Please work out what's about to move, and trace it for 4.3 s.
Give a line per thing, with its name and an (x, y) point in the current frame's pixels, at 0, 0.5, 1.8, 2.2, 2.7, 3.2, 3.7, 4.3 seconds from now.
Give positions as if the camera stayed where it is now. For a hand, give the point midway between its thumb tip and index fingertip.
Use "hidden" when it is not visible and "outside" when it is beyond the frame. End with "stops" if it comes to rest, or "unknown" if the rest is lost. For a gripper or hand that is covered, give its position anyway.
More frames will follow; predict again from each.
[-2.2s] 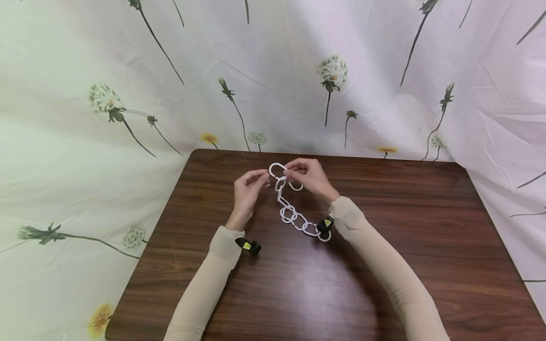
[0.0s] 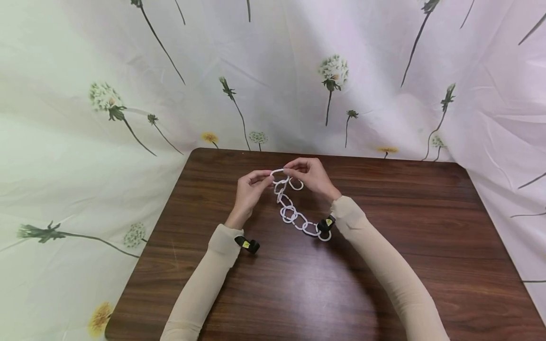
right hand: (274, 170) (278, 166) (288, 180) (286, 182) (287, 184) (288, 185) (290, 180) (293, 175)

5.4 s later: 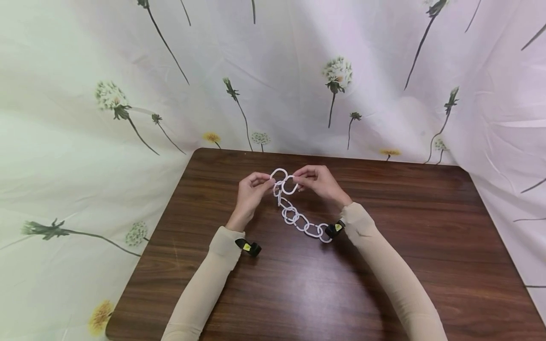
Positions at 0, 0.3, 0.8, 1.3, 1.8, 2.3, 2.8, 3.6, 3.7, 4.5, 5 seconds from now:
white plastic chain link: (279, 177) (279, 177) (281, 178) (280, 178) (281, 181) (279, 181) (279, 180) (276, 181) (276, 181) (272, 183) (269, 184)
white plastic chain link: (290, 185) (290, 185) (288, 182) (290, 174) (288, 171) (285, 168) (283, 168) (279, 168) (279, 168) (276, 170) (273, 172)
right hand: (283, 178) (283, 178) (282, 176) (285, 170) (284, 166) (280, 164) (277, 162) (276, 164) (276, 164) (299, 190) (308, 213)

